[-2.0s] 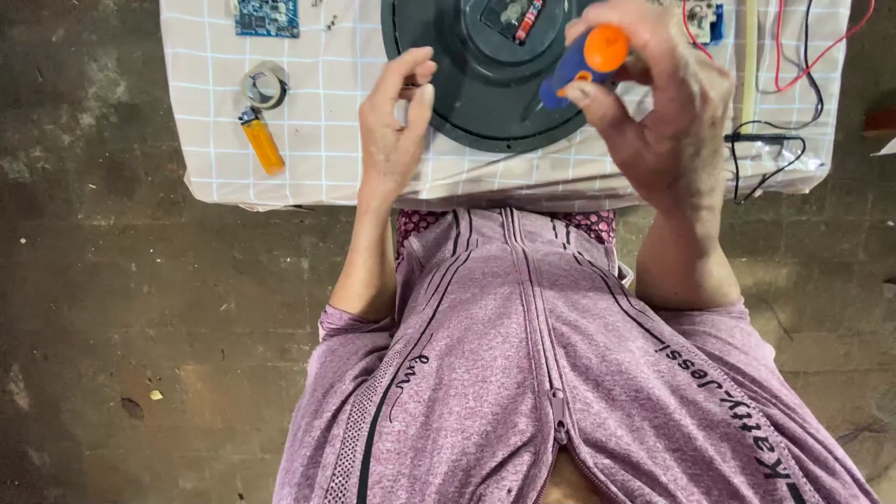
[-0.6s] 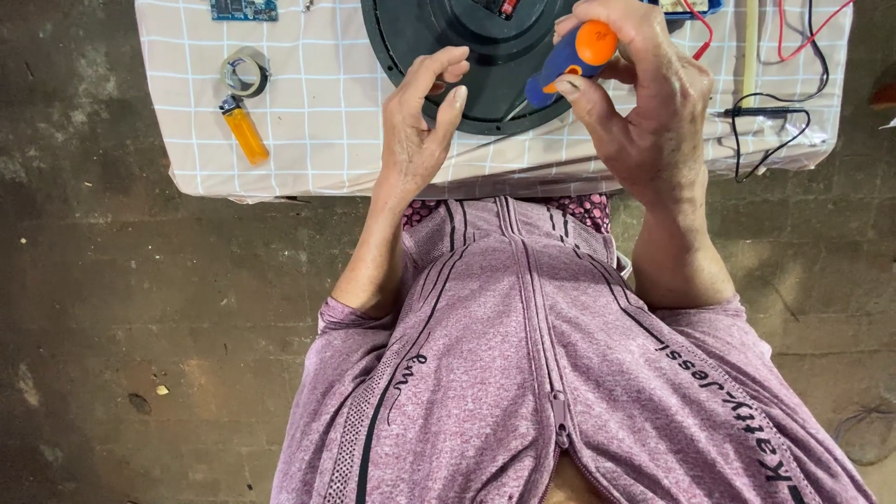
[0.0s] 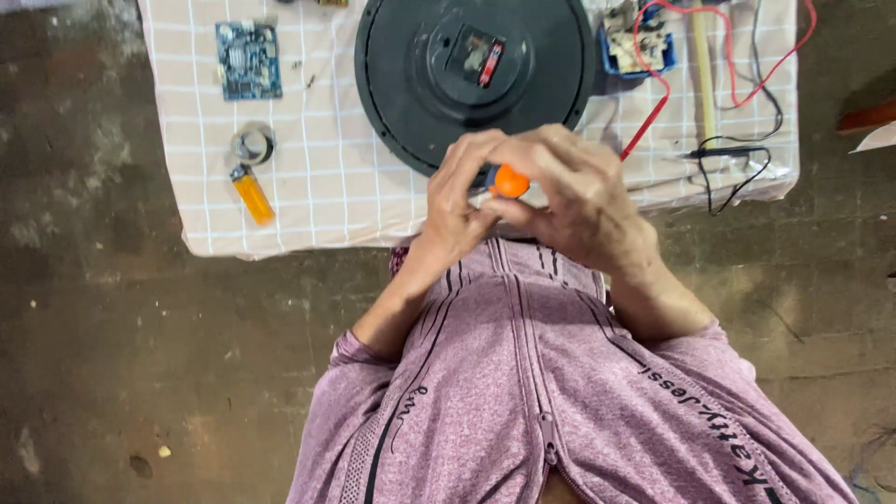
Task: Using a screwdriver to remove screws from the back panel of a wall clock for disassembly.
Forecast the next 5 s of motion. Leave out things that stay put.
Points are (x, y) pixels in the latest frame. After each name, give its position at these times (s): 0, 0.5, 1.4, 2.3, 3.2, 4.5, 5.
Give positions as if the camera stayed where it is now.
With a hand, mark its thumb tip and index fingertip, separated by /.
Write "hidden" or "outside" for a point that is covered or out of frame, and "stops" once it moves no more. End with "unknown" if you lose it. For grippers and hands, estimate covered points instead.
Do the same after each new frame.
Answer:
blue and orange screwdriver: (504, 179) (508, 170) (494, 186) (497, 178) (501, 166) (508, 158) (498, 164)
left hand: (501, 213)/(504, 146) (516, 181)/(503, 165) (519, 195)/(513, 170) (516, 183)/(520, 155) (516, 178)/(518, 161) (518, 178)/(522, 155) (508, 191)/(515, 127)
right hand: (486, 213)/(496, 148) (490, 198)/(492, 135) (505, 194)/(488, 165) (490, 199)/(522, 168) (540, 157)/(481, 170) (534, 145)/(494, 153) (522, 149)/(524, 150)

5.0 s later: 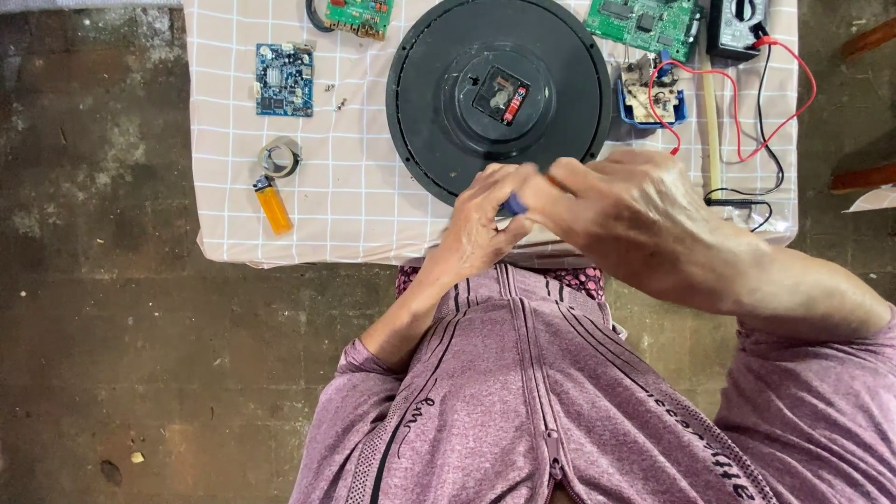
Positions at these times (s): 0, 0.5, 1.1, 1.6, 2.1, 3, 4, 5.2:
left hand: (526, 228)/(534, 168) (542, 227)/(541, 166) (535, 206)/(535, 194) (534, 206)/(538, 188) (538, 213)/(539, 177) (529, 224)/(537, 188) (543, 213)/(538, 199) (538, 213)/(538, 177)
right hand: (544, 190)/(546, 192) (515, 223)/(547, 189) (511, 212)/(546, 193) (544, 185)/(506, 183) (510, 214)/(553, 185) (546, 179)/(528, 187) (521, 212)/(545, 190) (506, 209)/(551, 184)

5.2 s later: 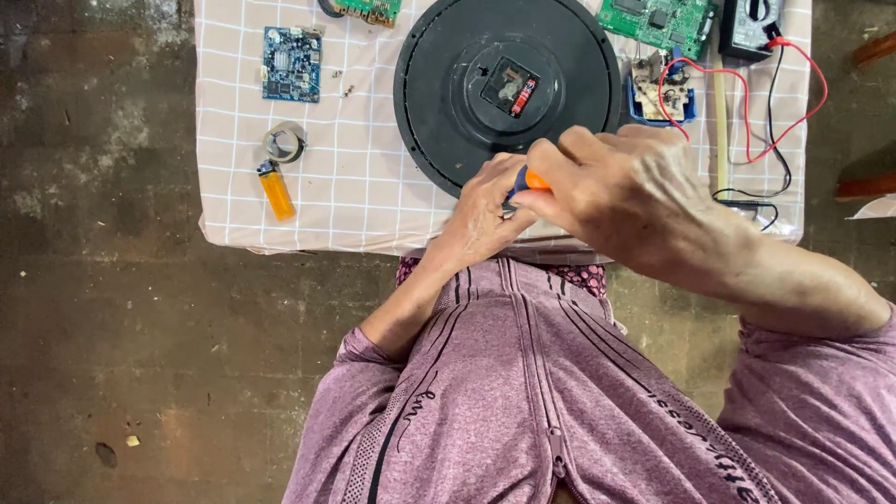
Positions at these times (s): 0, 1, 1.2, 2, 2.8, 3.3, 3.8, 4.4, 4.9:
blue and orange screwdriver: (526, 179) (527, 167) (528, 166) (648, 109) (626, 205) (624, 205) (611, 203) (519, 114) (478, 125)
round black wall clock: (507, 94) (507, 94) (507, 94) (507, 94) (506, 92) (505, 89) (499, 69) (492, 75) (492, 75)
left hand: (545, 205)/(545, 169) (414, 200)/(414, 175) (426, 199)/(442, 199) (455, 214)/(465, 204) (397, 149)/(390, 131) (395, 144)/(385, 128) (384, 84)/(366, 74) (393, 128)/(381, 100) (426, 148)/(418, 117)
right hand: (513, 199)/(560, 175) (524, 176)/(519, 145) (525, 178)/(516, 143) (717, 40)/(694, 26) (609, 144)/(604, 140) (601, 149)/(598, 150) (583, 146)/(586, 163) (512, 86)/(505, 71) (453, 122)/(453, 103)

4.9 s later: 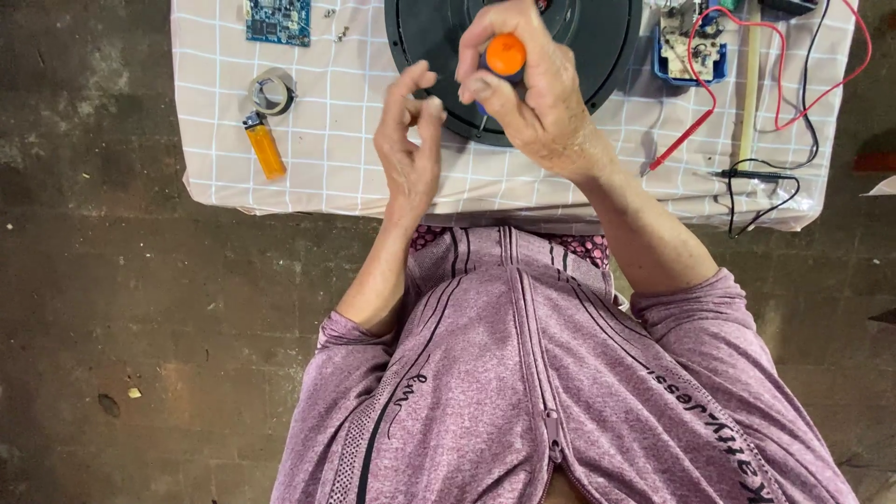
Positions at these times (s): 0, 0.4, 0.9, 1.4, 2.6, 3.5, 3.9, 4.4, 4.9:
blue and orange screwdriver: (496, 77) (497, 86) (520, 95) (487, 150) (514, 120) (506, 126) (508, 128) (497, 125) (500, 124)
left hand: (432, 104)/(424, 67) (498, 126)/(494, 105) (524, 128)/(499, 81) (513, 149)/(502, 126) (527, 141)/(524, 109) (531, 138)/(527, 111) (527, 140)/(525, 105) (523, 132)/(524, 123) (525, 136)/(522, 114)
right hand: (467, 72)/(467, 50) (473, 84)/(470, 70) (503, 87)/(499, 66) (490, 153)/(473, 135) (549, 109)/(510, 94) (537, 115)/(497, 110) (492, 145)/(532, 111) (530, 110)/(487, 128) (515, 114)/(486, 121)

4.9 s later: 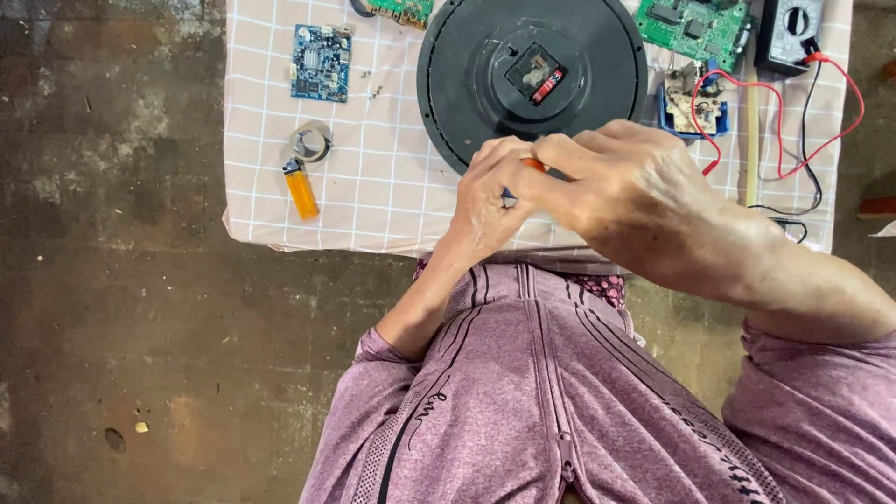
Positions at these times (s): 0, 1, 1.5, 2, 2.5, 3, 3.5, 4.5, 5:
blue and orange screwdriver: (524, 172) (523, 177) (520, 170) (524, 182) (530, 178) (530, 176) (519, 181) (524, 177) (516, 188)
left hand: (544, 182)/(541, 162) (540, 184)/(539, 158) (531, 180)/(534, 164) (534, 196)/(542, 165) (544, 186)/(542, 157) (538, 183)/(539, 162) (549, 189)/(536, 159) (543, 186)/(538, 168) (539, 202)/(533, 163)
right hand: (541, 165)/(516, 171) (514, 190)/(556, 174) (573, 146)/(549, 159) (513, 197)/(565, 184) (511, 193)/(560, 171) (544, 173)/(519, 169) (516, 178)/(546, 166) (553, 166)/(530, 172) (534, 173)/(551, 192)

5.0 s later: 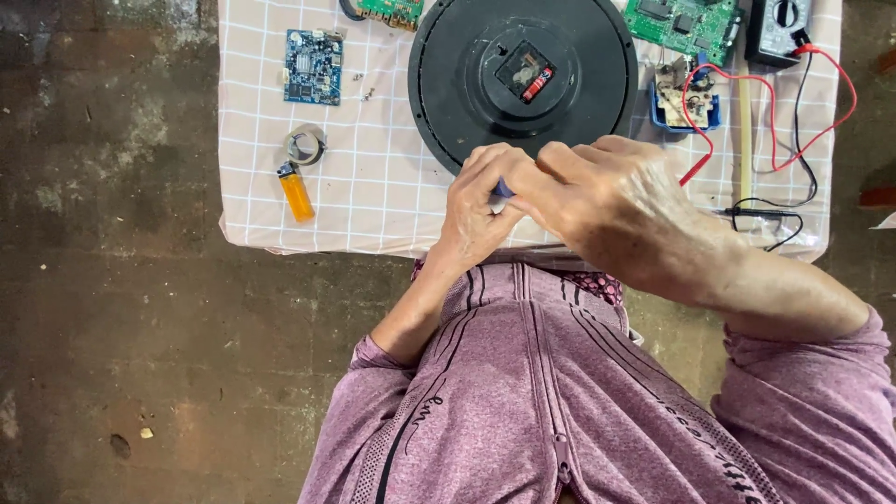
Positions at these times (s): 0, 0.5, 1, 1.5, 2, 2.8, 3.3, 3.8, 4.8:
blue and orange screwdriver: (505, 186) (516, 173) (508, 178) (518, 176) (501, 188) (495, 203) (491, 200) (490, 193) (511, 170)
left hand: (529, 199)/(524, 161) (527, 185)/(524, 162) (523, 184)/(523, 163) (526, 184)/(529, 159) (519, 197)/(513, 154) (519, 209)/(521, 182) (513, 198)/(517, 172) (517, 198)/(510, 160) (520, 184)/(520, 161)
right hand: (522, 170)/(539, 189) (525, 180)/(511, 172) (504, 191)/(534, 162) (532, 174)/(495, 171) (500, 197)/(529, 187) (485, 209)/(518, 204) (496, 199)/(496, 187) (500, 179)/(517, 187) (542, 153)/(514, 166)

